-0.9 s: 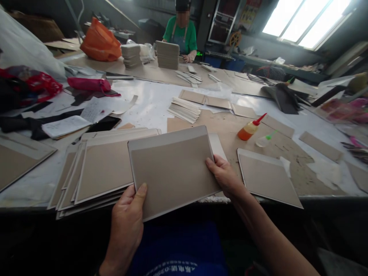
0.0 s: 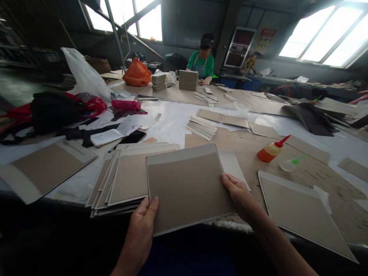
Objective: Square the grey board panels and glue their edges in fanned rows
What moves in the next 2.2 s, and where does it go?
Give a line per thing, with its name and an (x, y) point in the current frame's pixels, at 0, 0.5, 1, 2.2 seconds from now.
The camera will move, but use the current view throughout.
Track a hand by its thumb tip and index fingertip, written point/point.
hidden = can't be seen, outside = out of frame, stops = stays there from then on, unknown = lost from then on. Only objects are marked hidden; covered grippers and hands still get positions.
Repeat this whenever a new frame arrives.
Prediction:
grey-edged board panel: (189, 188) (188, 192) (195, 193) (189, 221)
left hand: (160, 196)/(161, 190) (164, 200)/(163, 191) (164, 202)/(168, 192) (167, 203)/(163, 199)
right hand: (219, 172)/(211, 173) (215, 166)/(210, 167) (216, 166)/(211, 165) (223, 190)/(208, 186)

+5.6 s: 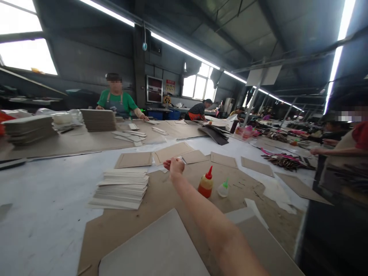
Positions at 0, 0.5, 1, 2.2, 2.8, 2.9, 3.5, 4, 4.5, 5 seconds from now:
thin brown card sheet: (174, 152) (186, 197) (209, 240) outside hidden outside outside outside outside outside
right hand: (173, 160)/(173, 158) (207, 213)/(212, 222) (246, 270)/outside outside (218, 269)/outside outside outside outside outside outside

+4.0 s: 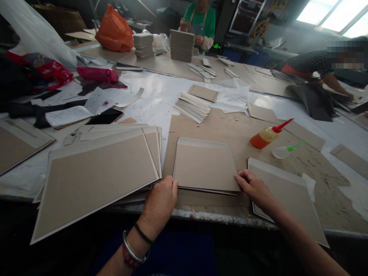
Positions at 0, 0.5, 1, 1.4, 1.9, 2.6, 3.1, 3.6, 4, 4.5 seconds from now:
left hand: (175, 182)/(173, 189) (174, 182)/(172, 188) (174, 181)/(172, 189) (174, 181)/(172, 189) (175, 181)/(174, 188) (174, 182)/(173, 188) (174, 183)/(173, 188) (175, 187)/(184, 178) (174, 189)/(181, 182) (176, 190)/(182, 182)

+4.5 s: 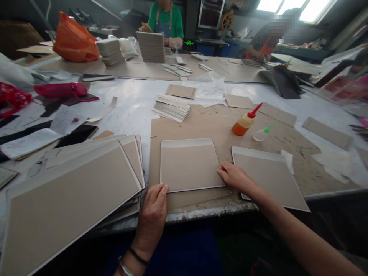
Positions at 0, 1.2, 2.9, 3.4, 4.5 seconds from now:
thin brown card sheet: (190, 166) (192, 166) (190, 169) (193, 167) (205, 186)
plain grey board panel: (190, 164) (190, 164) (190, 164) (193, 165) (205, 186)
left hand: (164, 196)/(169, 187) (176, 196)/(178, 183) (173, 194)/(177, 183) (176, 195)/(179, 182) (171, 184)/(173, 184)
right hand: (220, 170)/(222, 174) (220, 170)/(219, 172) (192, 172)/(197, 153) (212, 154)/(219, 145) (232, 163)/(226, 157)

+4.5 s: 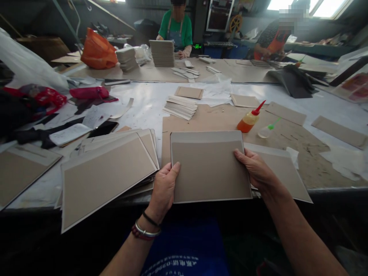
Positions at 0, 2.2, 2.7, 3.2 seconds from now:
grey-edged board panel: (277, 172) (277, 172) (261, 170) (255, 166)
right hand: (234, 150)/(229, 147) (282, 189)/(279, 198) (305, 194)/(301, 195) (312, 186)/(306, 187)

